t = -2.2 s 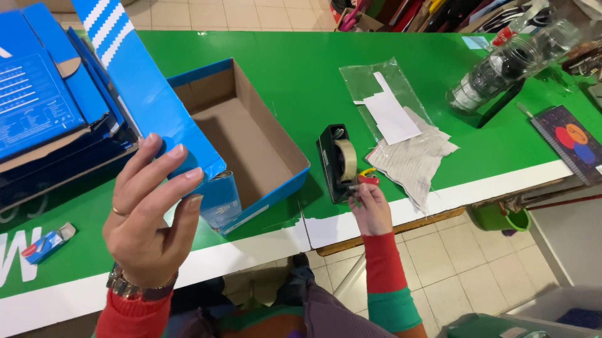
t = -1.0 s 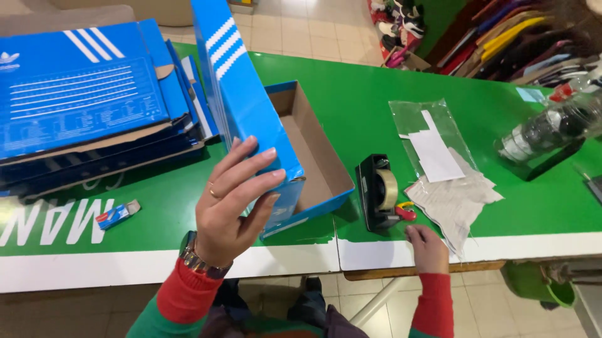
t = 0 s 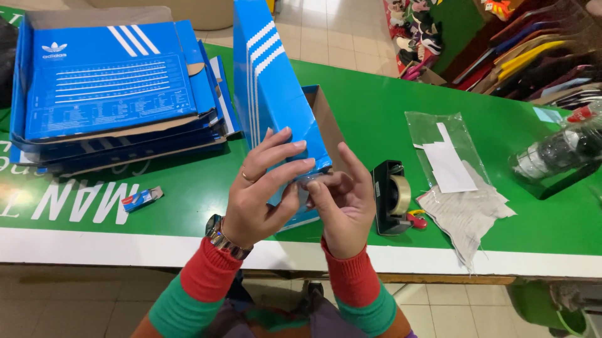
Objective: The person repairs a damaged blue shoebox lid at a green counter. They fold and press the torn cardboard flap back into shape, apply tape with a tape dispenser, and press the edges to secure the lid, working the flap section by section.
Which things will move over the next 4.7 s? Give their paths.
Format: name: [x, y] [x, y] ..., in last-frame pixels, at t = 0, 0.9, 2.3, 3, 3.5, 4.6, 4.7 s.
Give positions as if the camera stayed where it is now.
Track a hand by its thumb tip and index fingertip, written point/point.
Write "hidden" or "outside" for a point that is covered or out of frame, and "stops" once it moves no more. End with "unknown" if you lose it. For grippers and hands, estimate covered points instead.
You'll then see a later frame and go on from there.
blue shoebox with hinged lid: [292, 141] [297, 142] [294, 143] [297, 144] [296, 143] [305, 138] [306, 138]
left hand: [292, 183]/[308, 166] [290, 188]/[309, 167] [301, 174]/[272, 157] [307, 178]/[303, 166] [306, 179]/[303, 163] [298, 171]/[293, 167] [298, 172]/[293, 166]
right hand: [314, 187]/[344, 148] [308, 178]/[351, 135] [314, 181]/[319, 162] [318, 182]/[322, 163] [318, 181]/[320, 163] [427, 221]/[426, 220] [416, 219]/[413, 217]

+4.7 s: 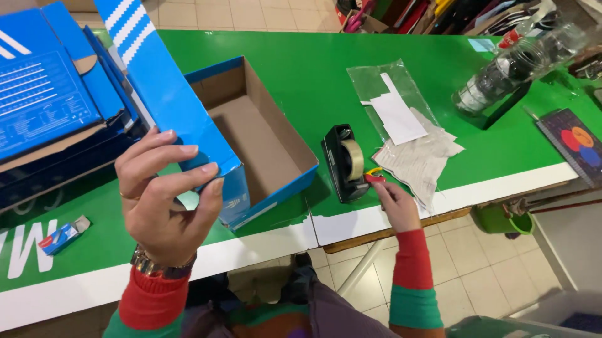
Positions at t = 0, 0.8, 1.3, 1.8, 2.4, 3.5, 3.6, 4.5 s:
blue shoebox with hinged lid: [220, 136] [220, 135] [223, 135] [201, 139] [195, 145] [197, 143] stops
piece of clear tape: hidden [361, 188] [363, 194] [374, 208] [256, 168] [239, 177] [235, 180] [243, 180]
left hand: [221, 177]/[209, 173] [221, 177]/[208, 172] [223, 180]/[209, 173] [224, 183]/[213, 178] [222, 187]/[205, 177] [218, 192]/[214, 175] [233, 194]/[219, 176] [227, 185]/[223, 186]
right hand: [378, 187]/[375, 185] [377, 193]/[374, 193] [365, 201]/[363, 201] [380, 204]/[381, 207] [271, 191]/[308, 124] [247, 185]/[248, 177] [248, 184]/[247, 177] [271, 199]/[257, 172]

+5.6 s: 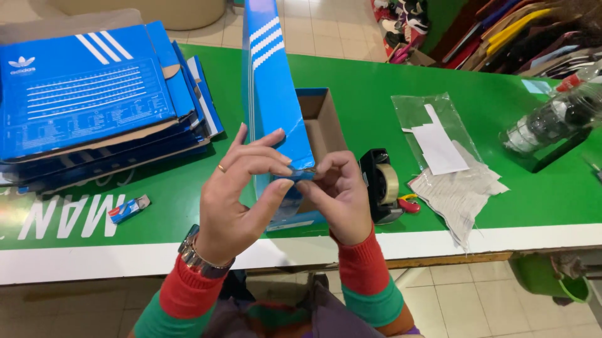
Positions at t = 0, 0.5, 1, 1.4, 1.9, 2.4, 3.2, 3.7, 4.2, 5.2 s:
left hand: [282, 178]/[284, 176] [309, 221]/[304, 221] [283, 169]/[279, 167] [288, 167]/[280, 160] [289, 168]/[281, 154] [291, 166]/[278, 164] [291, 171]/[288, 163] [286, 172]/[289, 159] [279, 174]/[268, 137] [293, 166]/[291, 161]
right hand: [302, 188]/[319, 169] [296, 178]/[300, 145] [292, 177]/[299, 155] [293, 175]/[297, 156] [295, 175]/[299, 156] [293, 178]/[297, 154] [295, 183]/[318, 129] [295, 181]/[324, 125] [293, 180]/[302, 143] [309, 165]/[293, 162]

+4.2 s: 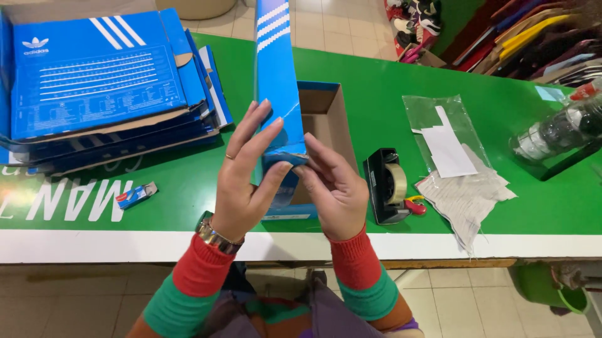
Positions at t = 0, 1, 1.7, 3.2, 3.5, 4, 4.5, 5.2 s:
blue shoebox with hinged lid: [297, 133] [300, 131] [303, 133] [298, 139] [293, 140] [262, 146] [281, 162] [301, 174]
left hand: [289, 165]/[280, 126] [304, 157]/[302, 151] [290, 158]/[290, 152] [309, 219]/[250, 172] [282, 198]/[234, 166] [205, 198]/[170, 165] [188, 152]/[192, 128] [270, 88]/[275, 65]
right hand: [302, 172]/[313, 135] [319, 157]/[302, 153] [319, 160]/[307, 155] [313, 162]/[301, 164] [557, 213]/[515, 175] [472, 193]/[459, 180] [360, 216]/[370, 197] [402, 247]/[429, 241]

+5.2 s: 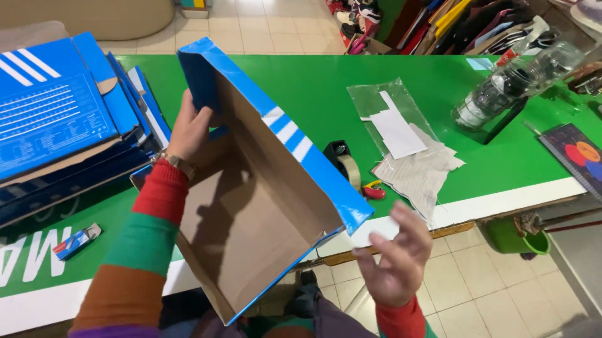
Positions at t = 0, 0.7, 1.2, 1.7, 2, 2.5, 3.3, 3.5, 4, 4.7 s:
blue shoebox with hinged lid: [259, 188] [268, 185] [278, 182] [278, 182] [278, 181] [272, 182] [271, 186] [271, 187] [271, 186] [268, 183]
left hand: [209, 108]/[211, 84] [346, 253]/[347, 233] [350, 246]/[356, 232] [352, 244]/[355, 227] [353, 246]/[355, 225] [344, 255]/[342, 211] [340, 249]/[343, 225] stops
right hand: [352, 247]/[371, 239] [356, 229]/[360, 216] [356, 231]/[359, 215] [357, 231]/[362, 217] [357, 230]/[362, 215] [360, 228]/[362, 214] [372, 192]/[370, 187] [359, 195]/[358, 195] [361, 199]/[359, 197] [357, 210]/[354, 213]

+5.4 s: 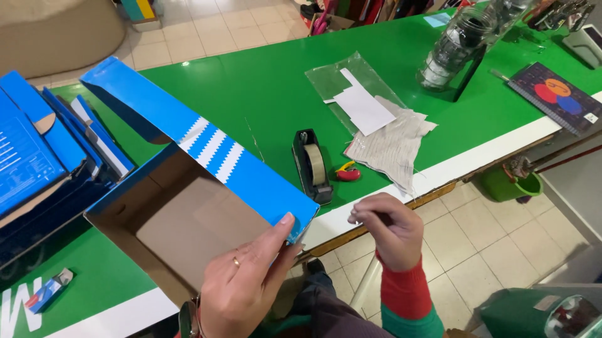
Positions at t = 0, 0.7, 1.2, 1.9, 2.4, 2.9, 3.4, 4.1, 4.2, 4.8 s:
piece of clear tape: [353, 218] [314, 234] [316, 227] [310, 223] hidden hidden hidden hidden hidden hidden
piece of clear tape: hidden hidden hidden hidden hidden hidden hidden [325, 198] [324, 198] [319, 220]
right hand: [361, 212]/[360, 205] [320, 230]/[329, 196] [319, 222]/[329, 178] [315, 227]/[322, 221] [304, 242]/[295, 199] [341, 185]/[342, 182] [326, 187]/[327, 185] [334, 196]/[328, 198] [332, 194]/[326, 197] [321, 222]/[322, 219]

